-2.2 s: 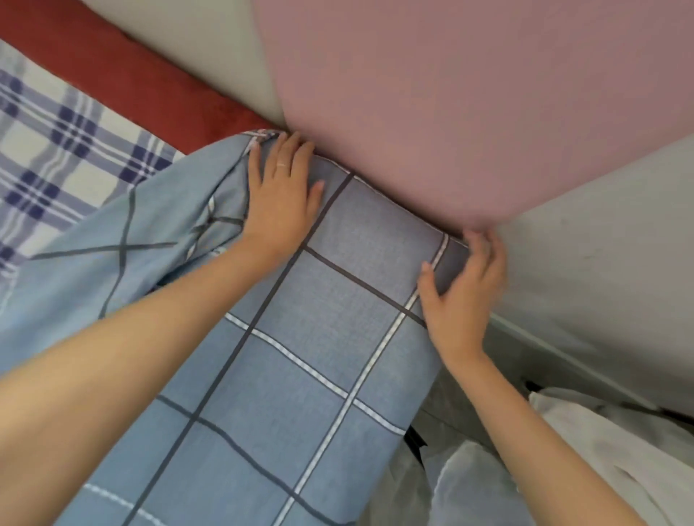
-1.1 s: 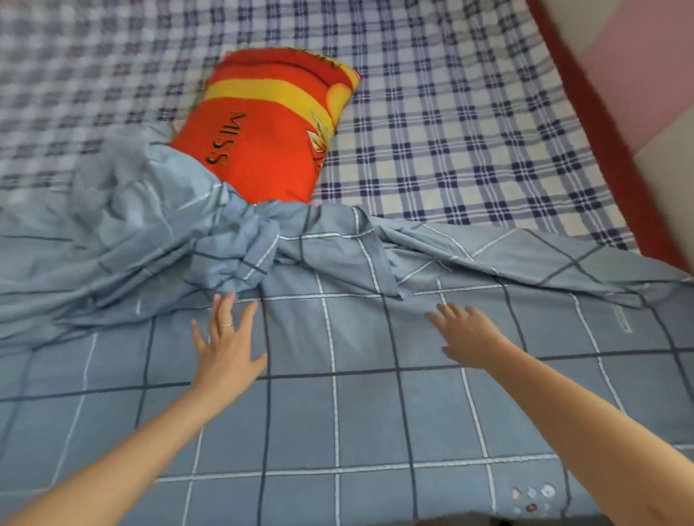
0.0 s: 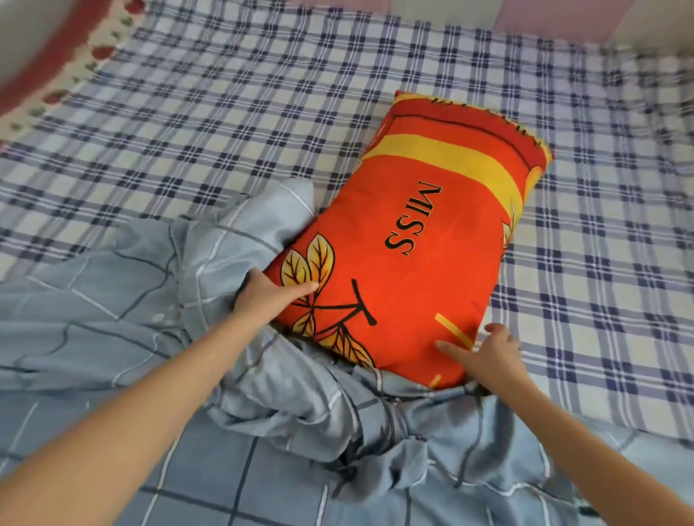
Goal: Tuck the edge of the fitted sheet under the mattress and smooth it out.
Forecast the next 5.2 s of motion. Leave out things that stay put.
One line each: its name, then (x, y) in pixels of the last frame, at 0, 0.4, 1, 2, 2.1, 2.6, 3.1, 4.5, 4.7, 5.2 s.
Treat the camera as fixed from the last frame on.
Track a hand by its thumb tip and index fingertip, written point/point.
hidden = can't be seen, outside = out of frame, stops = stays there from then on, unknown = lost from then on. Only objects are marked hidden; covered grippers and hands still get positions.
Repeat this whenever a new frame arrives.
blue grid-patterned fitted sheet: (282, 412) (282, 412) (282, 412) (282, 412) (471, 509) (385, 473) (395, 392) (448, 466) (477, 481) outside
red and yellow pillow: (410, 241) (419, 237) outside outside stops
left hand: (317, 283)/(262, 275) (355, 240)/(326, 249) unknown
right hand: (438, 342)/(478, 333) (447, 329)/(446, 316) unknown

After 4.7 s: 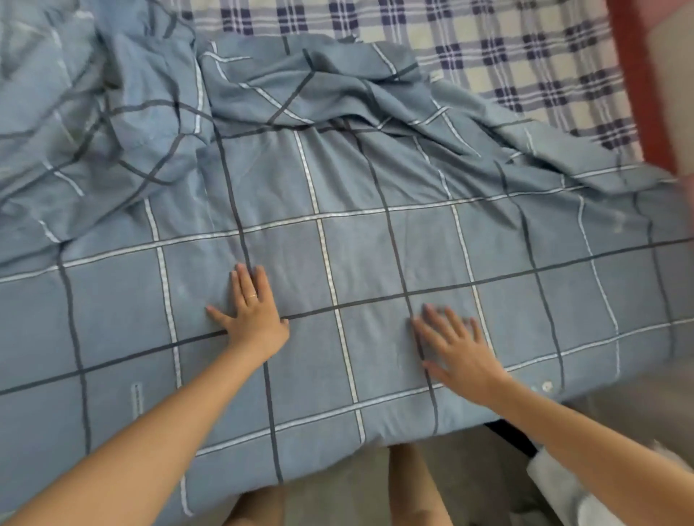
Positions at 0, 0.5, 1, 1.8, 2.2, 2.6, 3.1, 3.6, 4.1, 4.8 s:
blue grid-patterned fitted sheet: (314, 249) (456, 238) (512, 206) (519, 83) (545, 29) (554, 75) (538, 112) (539, 109) (549, 100) (559, 119)
left hand: (291, 317)/(254, 264) (432, 253)/(393, 233) (403, 114)/(426, 51) outside outside outside (484, 52)/(468, 49) (471, 70)/(463, 27) (480, 4)/outside (517, 114)/(481, 74)
right hand: (421, 357)/(410, 316) (595, 181)/(597, 172) (519, 162)/(510, 145) outside outside (626, 13)/outside (546, 167)/(548, 120) (564, 99)/(572, 72) (596, 87)/(593, 88) (628, 92)/(634, 78)

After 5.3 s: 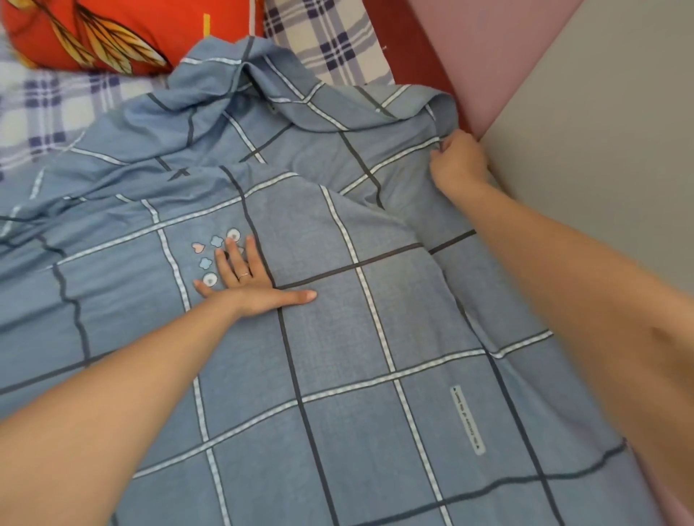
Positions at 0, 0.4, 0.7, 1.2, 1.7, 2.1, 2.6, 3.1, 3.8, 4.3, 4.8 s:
blue grid-patterned fitted sheet: (325, 309) (326, 307) (308, 322) (320, 365) (326, 433) (321, 451) outside outside outside outside outside
left hand: (322, 298)/(251, 238) (321, 298)/(251, 236) (319, 296)/(249, 236) (341, 434)/(325, 388) outside outside outside outside outside outside outside
right hand: (437, 144)/(436, 147) (465, 136)/(470, 128) (344, 325)/(322, 283) (445, 429)/(423, 383) outside/(607, 495) outside outside outside outside outside outside

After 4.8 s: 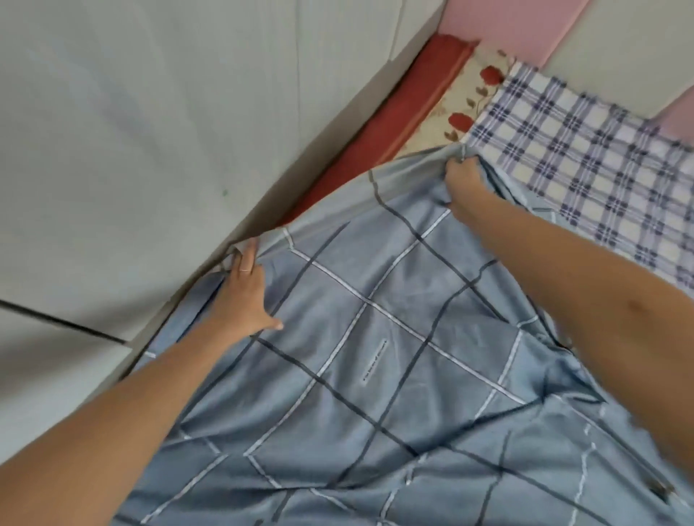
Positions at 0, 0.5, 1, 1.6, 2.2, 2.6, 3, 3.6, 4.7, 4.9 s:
blue grid-patterned fitted sheet: (380, 358) (370, 302) (356, 327) (346, 336) (354, 322) (356, 338) (317, 397) (248, 498) (242, 513) (248, 509)
left hand: (284, 328)/(259, 271) (271, 281)/(274, 269) (274, 280)/(273, 273) (257, 259)/(262, 267) (266, 258)/(273, 248) (268, 255)/(271, 240) outside/(251, 477) outside/(49, 522) (61, 490)/(85, 491) (68, 477)/(100, 483)
right hand: (448, 158)/(446, 163) (402, 145)/(410, 146) (358, 234)/(373, 223) (347, 197)/(341, 199) (301, 310)/(290, 283) (367, 245)/(372, 214) (339, 516)/(295, 518) (169, 419)/(167, 385) (169, 362)/(161, 335) (183, 399)/(176, 371)

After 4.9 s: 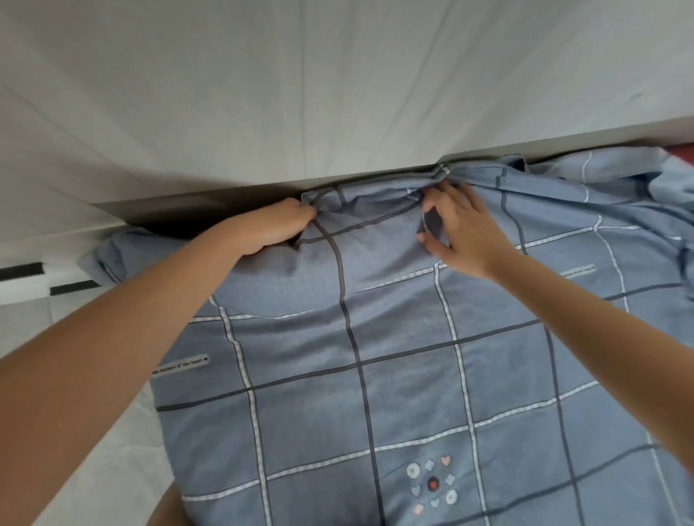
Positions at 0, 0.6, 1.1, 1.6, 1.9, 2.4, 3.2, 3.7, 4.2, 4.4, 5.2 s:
blue grid-patterned fitted sheet: (401, 347) (406, 357) (391, 364) (371, 358) (371, 356) (375, 354) (427, 347) (508, 324) (552, 302) (569, 294) (580, 304)
left hand: (316, 210)/(323, 233) (313, 223)/(297, 225) (264, 301)/(256, 253) (197, 274)/(191, 252) (156, 270)/(152, 266) (167, 279)/(120, 266) (336, 296)/(298, 227) (510, 282)/(473, 187) (503, 280)/(462, 191) (505, 277)/(467, 186) (562, 271)/(495, 234)
right hand: (421, 233)/(427, 208) (396, 280)/(391, 215) (349, 279)/(335, 226) (335, 259)/(350, 236) (354, 251)/(362, 246) (351, 241)/(367, 215) (391, 236)/(407, 215) (589, 240)/(629, 223) (625, 249)/(630, 233) (623, 250)/(630, 235) (628, 247)/(627, 236)

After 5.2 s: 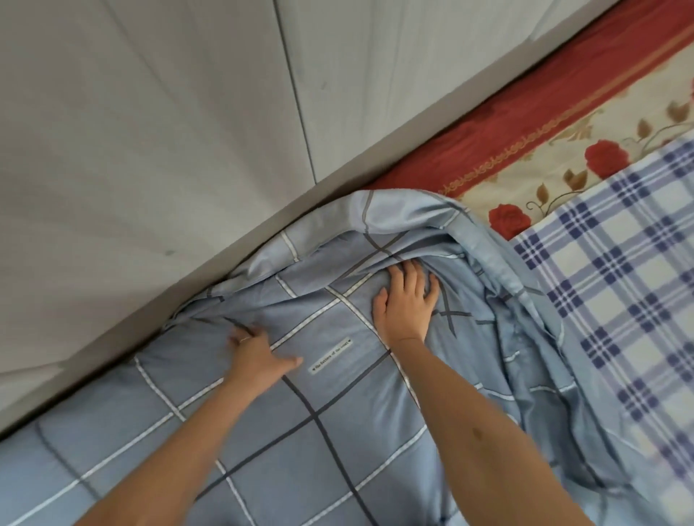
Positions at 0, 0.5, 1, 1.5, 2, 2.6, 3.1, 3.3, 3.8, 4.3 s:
blue grid-patterned fitted sheet: (347, 380) (378, 382) (468, 421) (553, 330) (493, 353) (576, 401) (557, 368) (520, 335) (531, 287) (546, 253)
left hand: (309, 359)/(254, 334) (335, 341)/(287, 325) (469, 317)/(486, 259) (487, 196)/(491, 193) (509, 296)/(566, 247) (564, 265)/(562, 269) (541, 331)/(550, 285) (473, 348)/(490, 288) (525, 257)/(469, 191) (528, 250)/(465, 193)
right hand: (385, 292)/(394, 272) (487, 334)/(517, 279) outside outside (650, 438)/outside outside (554, 380)/(577, 338) (501, 373)/(489, 329) (578, 232)/(615, 198) (604, 224)/(612, 199)

